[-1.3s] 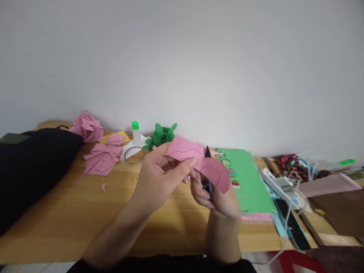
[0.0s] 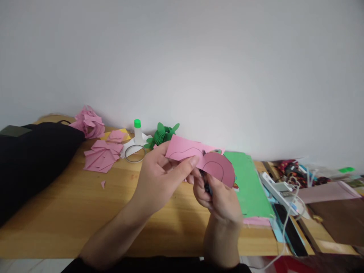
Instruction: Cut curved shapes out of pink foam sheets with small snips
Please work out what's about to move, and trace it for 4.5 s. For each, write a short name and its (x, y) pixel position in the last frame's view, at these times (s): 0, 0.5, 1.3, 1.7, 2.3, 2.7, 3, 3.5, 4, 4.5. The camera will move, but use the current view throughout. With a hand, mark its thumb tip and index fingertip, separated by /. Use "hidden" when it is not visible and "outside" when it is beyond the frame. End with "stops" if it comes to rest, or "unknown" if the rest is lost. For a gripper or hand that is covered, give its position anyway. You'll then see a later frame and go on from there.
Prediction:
pink sheet with drawn curves: (202, 160) (201, 160) (201, 162) (201, 162) (199, 164) (197, 167) (195, 168) (194, 168) stops
small black snips: (206, 176) (207, 177) (206, 177) (206, 177) (205, 173) (203, 162) (202, 162) stops
left hand: (198, 158)/(193, 166) (197, 157)/(193, 163) (198, 160)/(196, 164) (197, 159)/(195, 165) (196, 159)/(192, 170) (193, 162)/(189, 170) (191, 161)/(189, 170) (191, 161)/(191, 170) (191, 163)/(192, 171) (191, 158)/(190, 168)
right hand: (206, 169)/(200, 186) (202, 171)/(201, 188) (200, 170)/(203, 190) (203, 169)/(203, 190) (198, 173)/(204, 194) (202, 173)/(194, 188) (202, 173)/(197, 190) (199, 169)/(199, 188) (206, 167)/(201, 189) (205, 167)/(201, 188)

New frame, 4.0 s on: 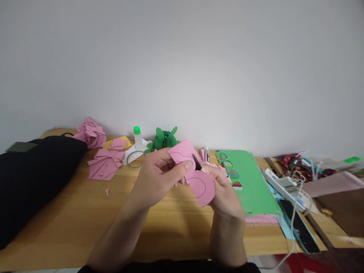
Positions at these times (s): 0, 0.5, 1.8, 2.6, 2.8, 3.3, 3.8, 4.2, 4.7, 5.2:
pink sheet with drawn curves: (192, 171) (190, 171) (189, 173) (185, 170) (185, 171) (184, 171) (183, 173) (181, 174) (183, 176) (183, 177)
small black snips: (198, 165) (198, 165) (201, 171) (200, 171) stops
left hand: (189, 164)/(189, 172) (188, 160)/(188, 170) (187, 160)/(179, 175) (187, 159)/(180, 173) (189, 159)/(184, 173) (189, 160)/(181, 175) (187, 162)/(175, 176) (184, 158)/(174, 176) (185, 162)/(171, 179) (185, 161)/(170, 178)

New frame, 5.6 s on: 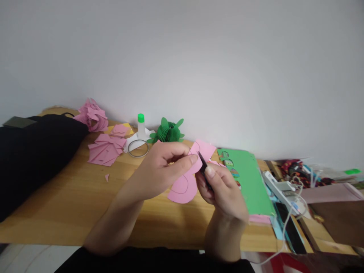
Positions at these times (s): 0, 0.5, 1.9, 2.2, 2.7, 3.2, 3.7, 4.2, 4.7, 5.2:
pink sheet with drawn curves: (189, 172) (192, 173) (200, 174) (203, 172) (203, 172) (198, 172) (196, 183) (197, 187) (196, 187) (191, 189)
small black snips: (205, 168) (205, 166) (204, 153) (204, 150) (203, 149) (201, 153) (204, 162) (205, 162) (204, 163) (203, 166)
left hand: (194, 157)/(175, 172) (196, 156)/(181, 174) (200, 153)/(183, 178) (201, 151)/(182, 176) (200, 152)/(181, 177) (195, 149)/(185, 172) (195, 156)/(180, 177) (196, 158)/(180, 177) (196, 158)/(179, 177) (195, 160)/(177, 176)
right hand: (205, 166)/(206, 189) (205, 165)/(205, 188) (206, 160)/(201, 185) (205, 159)/(194, 181) (203, 160)/(192, 183) (203, 161)/(190, 185) (204, 165)/(203, 188) (203, 166)/(200, 180) (203, 166)/(201, 183) (202, 168)/(201, 188)

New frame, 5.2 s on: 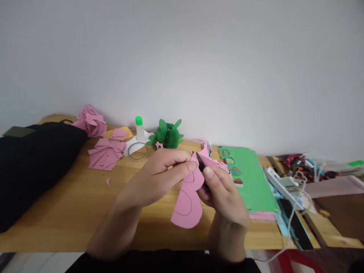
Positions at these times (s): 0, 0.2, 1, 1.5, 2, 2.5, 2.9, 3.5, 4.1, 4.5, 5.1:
pink sheet with drawn curves: (190, 190) (189, 190) (188, 191) (187, 189) (182, 195) (180, 198) (181, 195) (181, 196) (185, 183) (181, 193) (181, 199)
small black snips: (202, 166) (202, 167) (202, 169) (201, 170) (201, 173) (200, 173) (204, 174) (208, 181) (207, 178) (209, 179) (208, 181)
left hand: (193, 161)/(175, 179) (194, 161)/(177, 179) (192, 161)/(173, 178) (191, 161)/(173, 178) (193, 165)/(168, 177) (191, 166)/(167, 177) (190, 159)/(171, 176) (192, 165)/(172, 177) (188, 156)/(170, 169) (191, 163)/(174, 176) (195, 170)/(174, 179)
right hand: (201, 169)/(201, 189) (201, 170)/(202, 189) (202, 169)/(205, 191) (201, 169)/(207, 194) (202, 172)/(202, 193) (203, 174)/(201, 194) (207, 172)/(202, 195) (210, 177)/(205, 201) (208, 175)/(194, 178) (213, 176)/(196, 181) (210, 178)/(198, 187)

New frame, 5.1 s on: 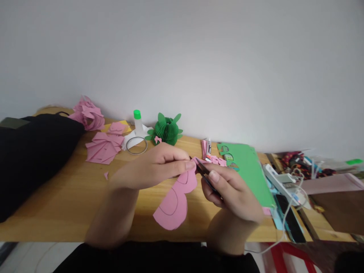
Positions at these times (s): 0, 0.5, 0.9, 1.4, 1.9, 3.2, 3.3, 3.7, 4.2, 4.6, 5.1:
pink sheet with drawn curves: (177, 193) (176, 197) (176, 198) (176, 197) (218, 178) (208, 127) (203, 122) (196, 134) stops
small black snips: (206, 175) (202, 170) (201, 170) (201, 169) (244, 169) (256, 146) (232, 149) (214, 151) stops
left hand: (193, 164)/(171, 173) (193, 167)/(172, 176) (193, 167)/(173, 176) (193, 167)/(174, 179) (240, 166)/(226, 171) (215, 131)/(212, 143) (213, 125)/(210, 134) (198, 136)/(197, 149) (201, 136)/(203, 145) stops
right hand: (208, 173)/(195, 182) (204, 171)/(197, 184) (203, 172)/(203, 188) (204, 172)/(200, 186) (247, 169)/(242, 185) (266, 146)/(229, 146) (248, 147)/(214, 151) (221, 147)/(203, 161) (222, 145)/(201, 159) (223, 144)/(202, 159) (219, 145)/(202, 161)

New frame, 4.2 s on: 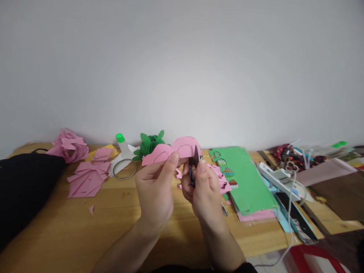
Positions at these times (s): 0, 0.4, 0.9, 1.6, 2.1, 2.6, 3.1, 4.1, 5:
right hand: (199, 160)/(184, 175) (199, 159)/(185, 176) (197, 159)/(186, 178) (195, 160)/(186, 179) (194, 162)/(185, 183) (194, 161)/(186, 184) (193, 164)/(183, 184) (195, 165)/(184, 186) (196, 164)/(184, 186)

